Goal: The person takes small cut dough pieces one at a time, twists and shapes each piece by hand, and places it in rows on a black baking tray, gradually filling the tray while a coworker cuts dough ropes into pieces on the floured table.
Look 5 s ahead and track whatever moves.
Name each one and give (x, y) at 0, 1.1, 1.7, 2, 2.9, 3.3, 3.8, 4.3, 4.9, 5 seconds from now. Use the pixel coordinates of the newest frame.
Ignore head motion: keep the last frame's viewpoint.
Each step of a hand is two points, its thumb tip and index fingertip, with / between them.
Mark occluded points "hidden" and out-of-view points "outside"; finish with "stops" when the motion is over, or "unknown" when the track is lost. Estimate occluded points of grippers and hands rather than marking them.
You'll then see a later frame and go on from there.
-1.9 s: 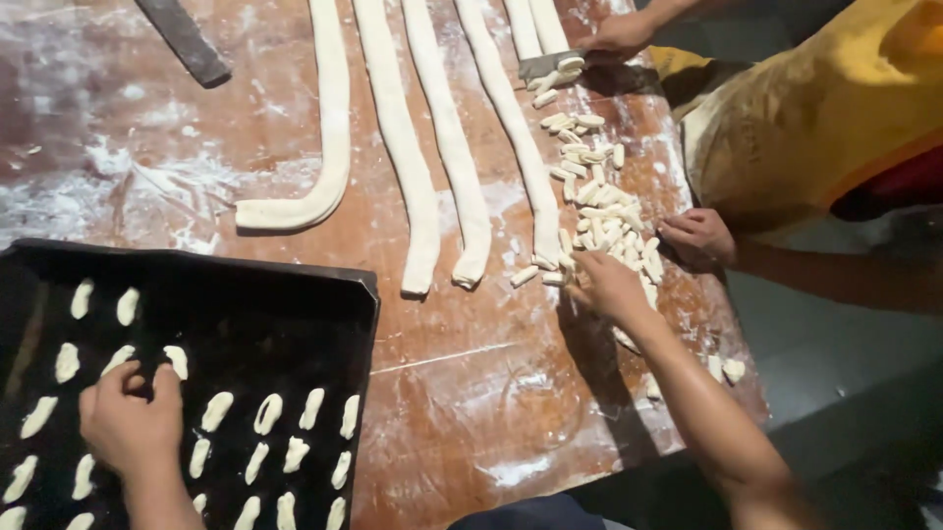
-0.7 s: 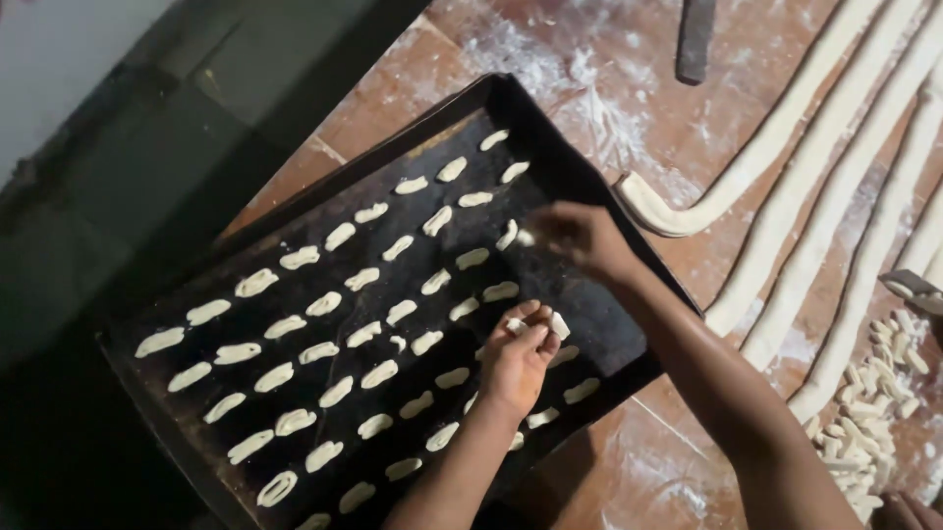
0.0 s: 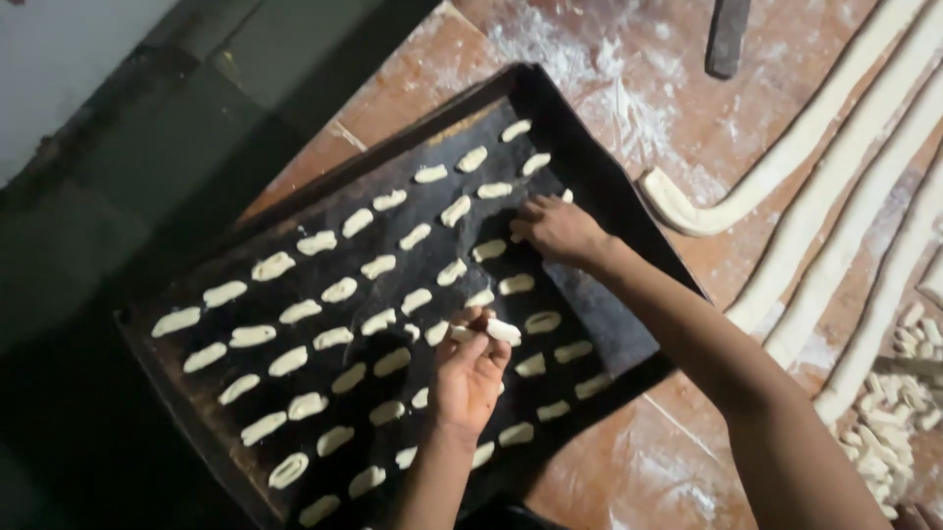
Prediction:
small cut dough piece: (502, 331) (537, 261) hidden hidden (574, 236) stops
small cut dough piece: (463, 333) (495, 297) hidden hidden (535, 265) stops
small cut dough piece: hidden hidden hidden hidden hidden hidden hidden (570, 317) (560, 300) (560, 300)
small cut dough piece: hidden hidden hidden hidden hidden hidden hidden (510, 393) (525, 374) (533, 357)
small cut dough piece: hidden hidden hidden hidden hidden hidden hidden (514, 428) (519, 408) (529, 400)
small cut dough piece: hidden hidden hidden hidden hidden hidden hidden (499, 404) (504, 387) (517, 378)
left hand: (481, 338)/(472, 313) (490, 285)/(496, 264) (530, 264)/(529, 245) (537, 261)/(532, 239) (565, 223)/(573, 192) (604, 318)/(611, 280) (672, 454)/(673, 412) (508, 409)/(511, 384) (512, 393)/(513, 354) (525, 385)/(527, 346)
right hand: (523, 244)/(512, 231) (542, 275)/(535, 247) (559, 241)/(550, 230) (560, 242)/(558, 236) (889, 525)/(908, 500) (867, 483)/(878, 456) (670, 458)/(661, 426) (573, 334)/(575, 324) (575, 339)/(569, 308) (561, 369)/(555, 340)

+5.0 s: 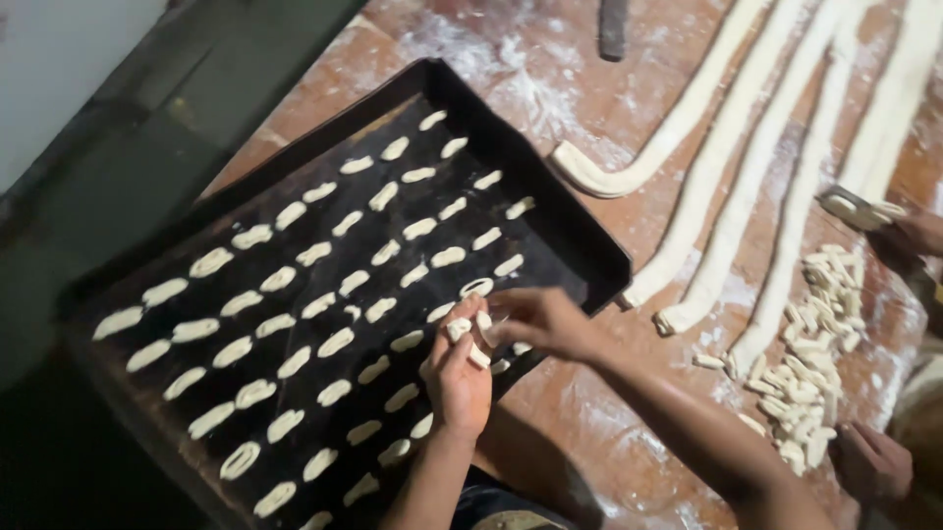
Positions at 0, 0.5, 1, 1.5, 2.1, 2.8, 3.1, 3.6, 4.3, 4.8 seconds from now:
small cut dough piece: (485, 322) (513, 279) (539, 239) stops
small cut dough piece: (479, 356) (485, 330) (515, 318) (536, 294) stops
small cut dough piece: (458, 328) (466, 305) (488, 303) (461, 306) (525, 306) (544, 287) (552, 278) (563, 267) stops
left hand: (467, 334)/(467, 301) (470, 309)/(475, 279) (488, 308)/(495, 273) (456, 307)/(465, 274) (526, 320)/(522, 282) (520, 319)/(507, 279) (522, 378)/(512, 344) (582, 387)/(590, 359) (618, 400)/(628, 372) (587, 402)/(582, 364)
right hand: (500, 319)/(495, 296) (538, 255)/(531, 246) (527, 325)/(522, 305) (530, 312)/(520, 287) (553, 320)/(548, 294) (565, 280)/(560, 274) (566, 277)/(563, 265) (767, 371)/(772, 356) (735, 388)/(741, 371) (639, 373)/(625, 356)

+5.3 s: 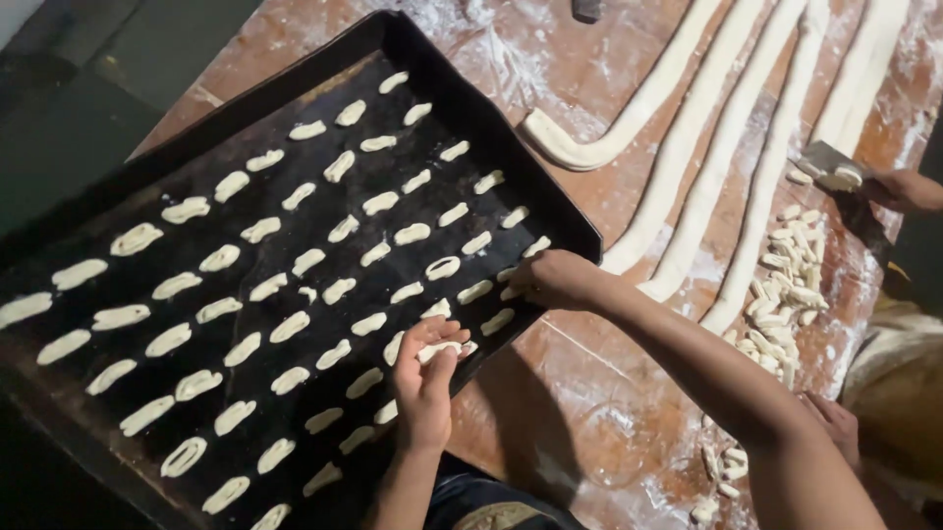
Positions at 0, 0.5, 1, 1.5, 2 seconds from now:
small cut dough piece: (441, 350) (442, 355) (495, 289) (534, 240) hidden
left hand: (448, 347)/(445, 324) (453, 354)/(447, 326) (509, 229)/(509, 199) (506, 264)/(508, 250) (509, 266)/(502, 247)
right hand: (521, 297)/(511, 287) (522, 302)/(514, 286) (531, 261)/(521, 234) (550, 244)/(539, 248) (549, 255)/(527, 244)

